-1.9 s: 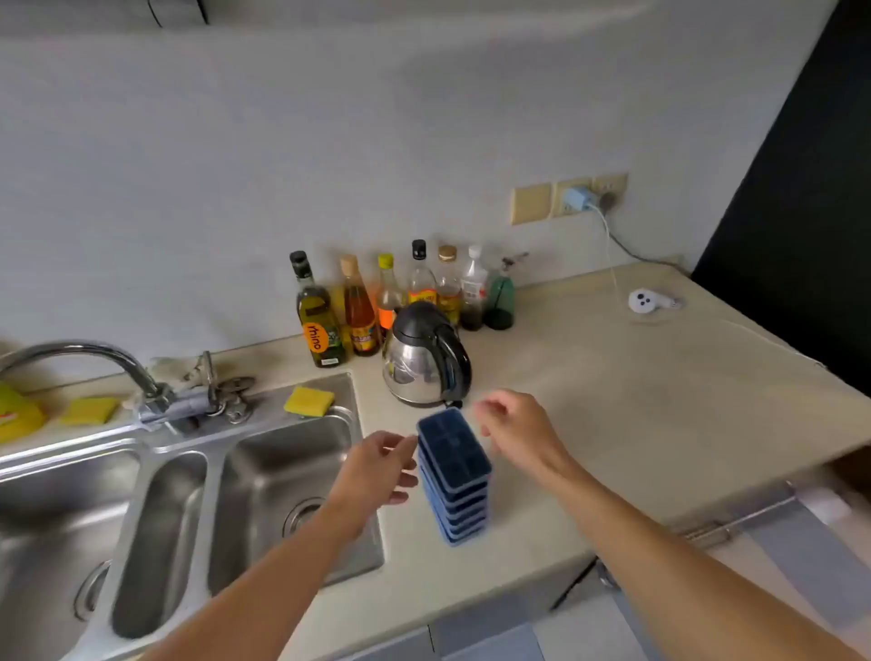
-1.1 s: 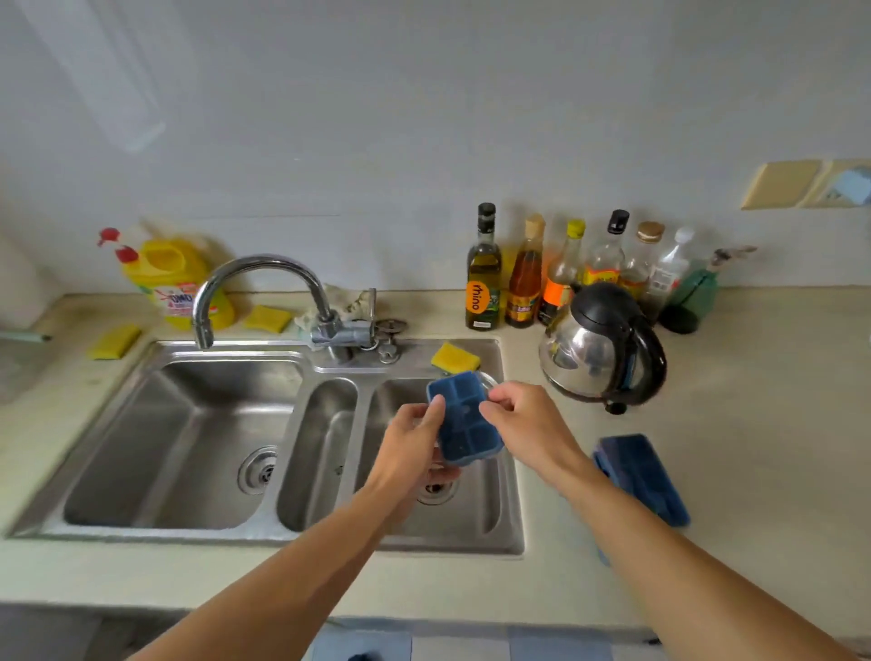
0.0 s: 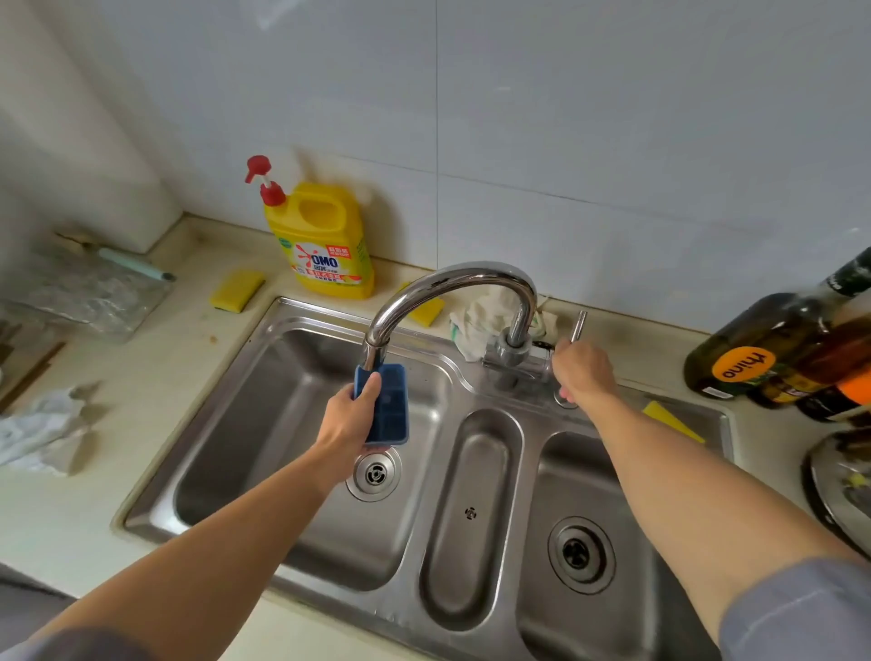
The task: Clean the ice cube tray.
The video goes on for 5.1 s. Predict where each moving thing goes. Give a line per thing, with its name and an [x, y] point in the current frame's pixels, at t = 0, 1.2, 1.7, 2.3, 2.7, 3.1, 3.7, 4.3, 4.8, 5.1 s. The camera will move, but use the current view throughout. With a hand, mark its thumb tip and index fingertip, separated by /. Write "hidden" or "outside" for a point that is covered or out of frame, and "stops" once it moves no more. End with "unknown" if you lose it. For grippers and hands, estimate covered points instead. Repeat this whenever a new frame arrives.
blue ice cube tray: [385, 403] [376, 384] [374, 390] [359, 381] [387, 384] [393, 389] [380, 397] [378, 386] [396, 383] [391, 384]
clear plastic tray lid: [386, 402] [378, 385] [372, 391] [416, 416] [472, 536] [478, 617] [462, 604] stops
left hand: [378, 378]/[380, 390] [368, 358]/[385, 381] [378, 350]/[388, 377] [366, 343]/[370, 369] [386, 349]/[402, 373] [401, 374]/[399, 371] [369, 382]/[380, 375] [366, 399]/[384, 387] [370, 375]/[374, 371] [363, 380]/[371, 374]
right hand: [564, 338]/[557, 366] [352, 399]/[376, 388] [363, 386]/[373, 384] [413, 447]/[445, 415] [482, 578]/[504, 523] [521, 660]/[520, 572] [413, 461]/[446, 439] [398, 378]/[400, 374] [412, 414]/[405, 392] [408, 409]/[401, 387]

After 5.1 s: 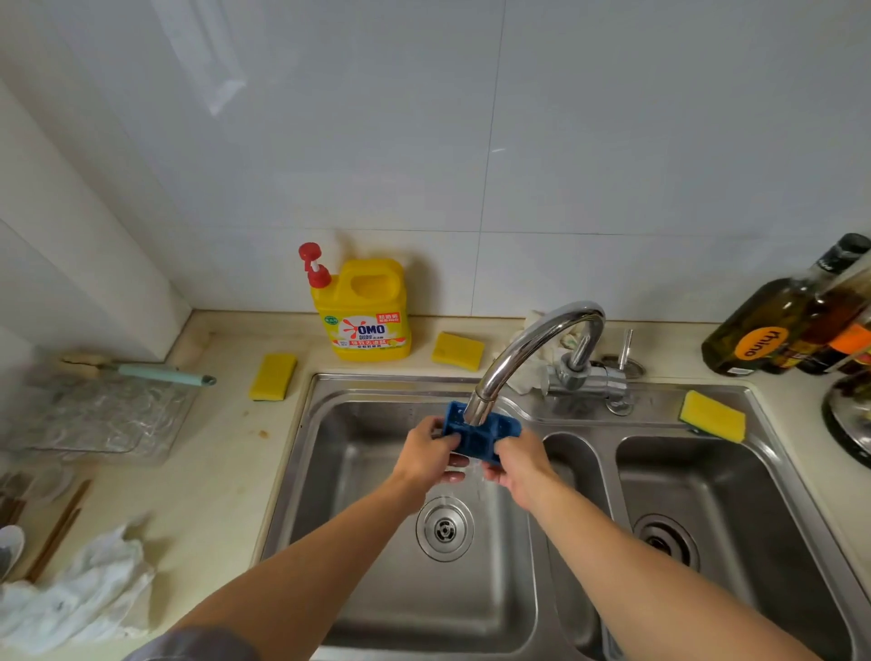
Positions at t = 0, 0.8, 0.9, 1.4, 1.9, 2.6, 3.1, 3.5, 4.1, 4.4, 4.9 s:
blue ice cube tray: [480, 433] [463, 431] [470, 425] [484, 428] [486, 433] [438, 421] [452, 436] [469, 438] [493, 433] [473, 447] [493, 448]
left hand: [451, 437]/[456, 429] [441, 448]/[453, 434] [443, 448]/[455, 433] [441, 402]/[486, 419] [445, 418]/[488, 431] [421, 363]/[417, 404] [429, 379]/[431, 416] [439, 391]/[450, 424] [463, 398]/[486, 410] [439, 398]/[466, 431] [466, 461]/[474, 439]
right hand: [499, 453]/[487, 434] [490, 432]/[486, 419] [497, 428]/[492, 412] [509, 428]/[504, 413] [510, 431]/[505, 414] [465, 407]/[439, 419] [469, 425]/[450, 431] [501, 408]/[478, 423] [521, 399]/[509, 415] [500, 409]/[477, 439] [520, 467]/[504, 449]

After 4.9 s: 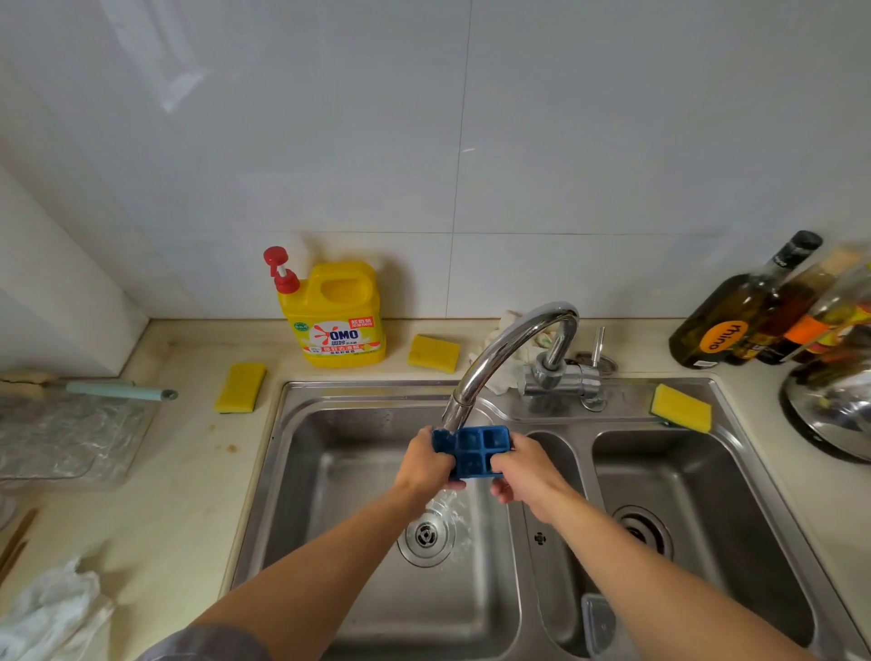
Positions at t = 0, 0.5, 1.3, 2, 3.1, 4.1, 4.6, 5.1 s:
blue ice cube tray: [472, 451] [456, 441] [449, 452] [455, 451] [666, 380] [783, 518] [776, 530] [785, 510]
left hand: [446, 466]/[453, 443] [440, 455]/[439, 434] [424, 449]/[435, 440] [430, 432]/[441, 435] [510, 487]/[503, 500] [662, 537]/[657, 539] [679, 520]/[677, 511] [726, 495]/[725, 467]
right hand: [500, 469]/[483, 452] [458, 458]/[470, 434] [465, 438]/[475, 443] [473, 418]/[467, 446] [669, 418]/[693, 384] [795, 553]/[798, 531] [789, 567]/[791, 545] [828, 521]/[826, 504]

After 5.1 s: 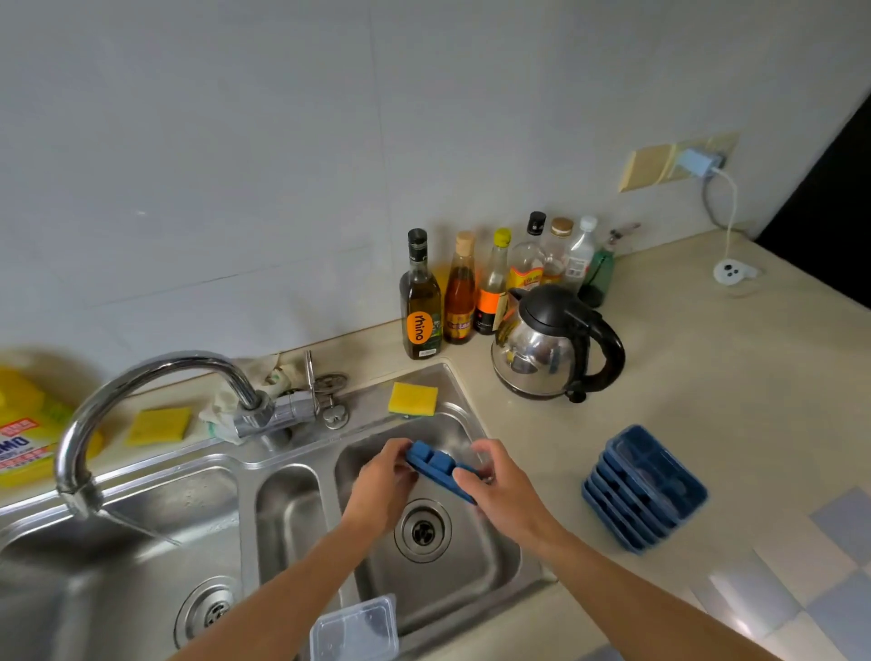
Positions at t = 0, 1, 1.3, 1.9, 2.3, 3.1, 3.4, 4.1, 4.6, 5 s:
blue ice cube tray: [444, 470] [562, 522] [559, 512] stops
blue ice cube tray: [655, 474] [631, 466] [599, 440] [281, 495] [198, 551] [146, 535] [153, 529] [160, 511] [164, 527] [148, 532]
clear plastic tray lid: [657, 469] [634, 460] [600, 436] [284, 488] [207, 543] [169, 531] [179, 523] [320, 544] [362, 629] [359, 631]
left hand: [410, 473]/[412, 447] [537, 484]/[536, 470] [520, 468]/[512, 464] [237, 485]/[294, 478] [144, 542]/[210, 537] [134, 499]/[170, 518] [144, 500]/[164, 527] [133, 504]/[150, 511] [123, 509]/[158, 514] [101, 518]/[148, 516]
right hand: [454, 471]/[464, 454] [637, 497]/[643, 438] [601, 468]/[608, 411] [252, 534]/[274, 484] [170, 598]/[200, 533] [90, 546]/[119, 533] [101, 536]/[136, 522] [308, 596]/[309, 540] [390, 651]/[346, 589] [292, 615]/[295, 546]

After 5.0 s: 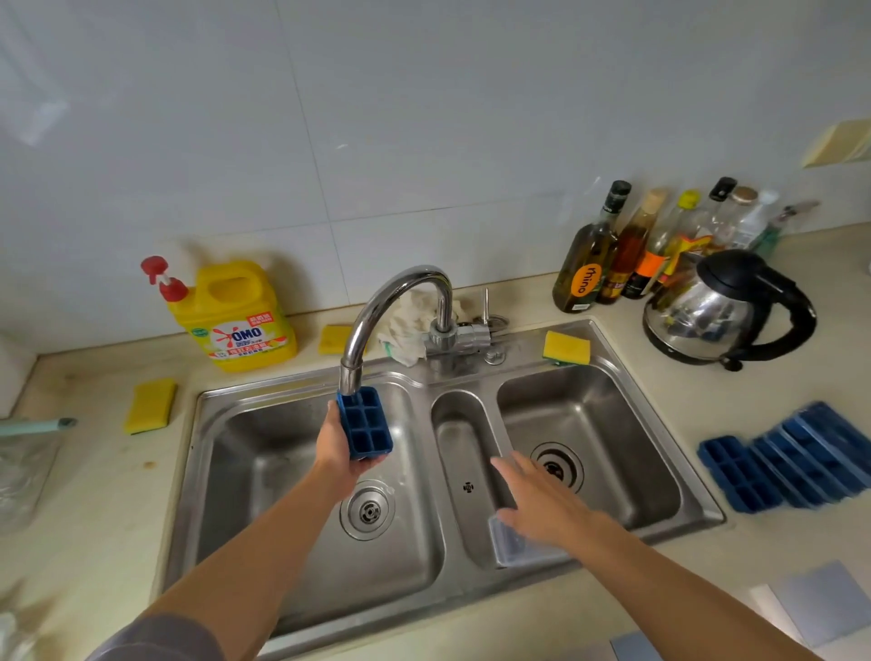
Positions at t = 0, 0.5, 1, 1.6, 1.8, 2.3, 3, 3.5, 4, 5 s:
blue ice cube tray: [363, 423] [352, 410] [370, 411] [377, 398] [363, 399] [335, 403] [353, 396] [350, 401] [357, 408] [365, 408]
left hand: [337, 402]/[364, 409] [321, 381]/[370, 395] [351, 418]/[366, 412] [355, 415]/[367, 404] [336, 411]/[344, 402] [339, 418]/[336, 411] [354, 404]/[339, 389] [341, 422]/[349, 402] [332, 425]/[351, 407] [340, 425]/[344, 401]
right hand: [498, 506]/[491, 453] [370, 424]/[379, 425] [390, 398]/[384, 400] [389, 411]/[382, 400] [383, 413]/[373, 411] [356, 416]/[343, 414] [375, 411]/[363, 417] [360, 408]/[367, 409] [361, 411]/[366, 402] [389, 416]/[379, 409]

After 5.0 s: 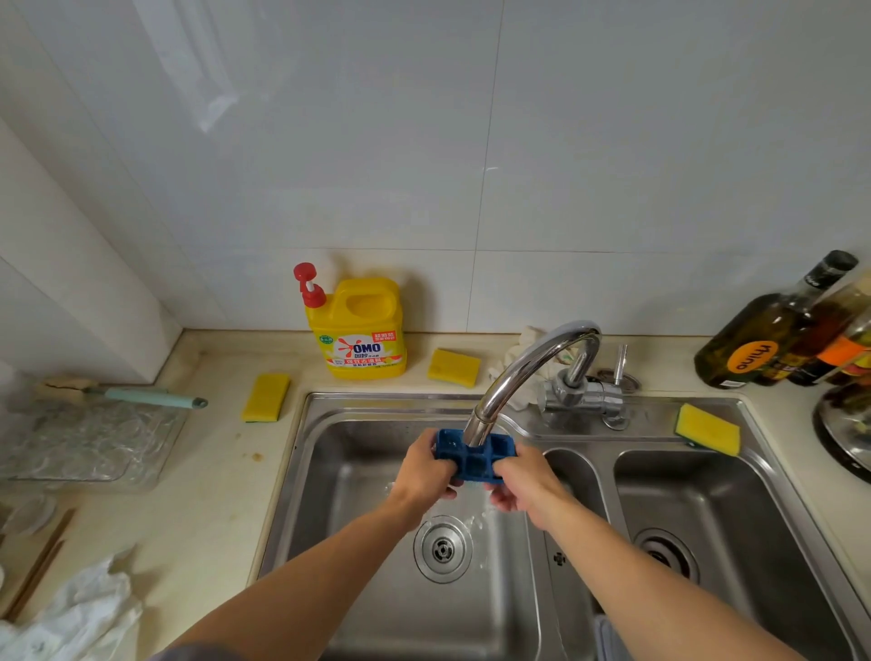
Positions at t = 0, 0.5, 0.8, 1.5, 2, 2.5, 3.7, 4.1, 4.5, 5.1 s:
blue ice cube tray: [475, 455] [473, 448] [479, 450] [459, 432] [468, 444] [486, 436] [457, 431] [458, 429] [467, 467] [456, 464]
left hand: [447, 468]/[456, 443] [446, 467]/[458, 456] [460, 473]/[473, 461] [433, 432]/[444, 418] [440, 442]/[448, 432] [471, 455]/[484, 446] [443, 430]/[442, 415] [448, 457]/[459, 429] [440, 471]/[465, 442] [430, 440]/[442, 459]
right hand: [500, 470]/[488, 459] [499, 465]/[495, 448] [505, 455]/[500, 439] [481, 468]/[480, 448] [489, 467]/[482, 449] [512, 447]/[509, 427] [474, 460]/[463, 466] [472, 452]/[462, 459] [481, 467]/[478, 439] [483, 463]/[480, 468]

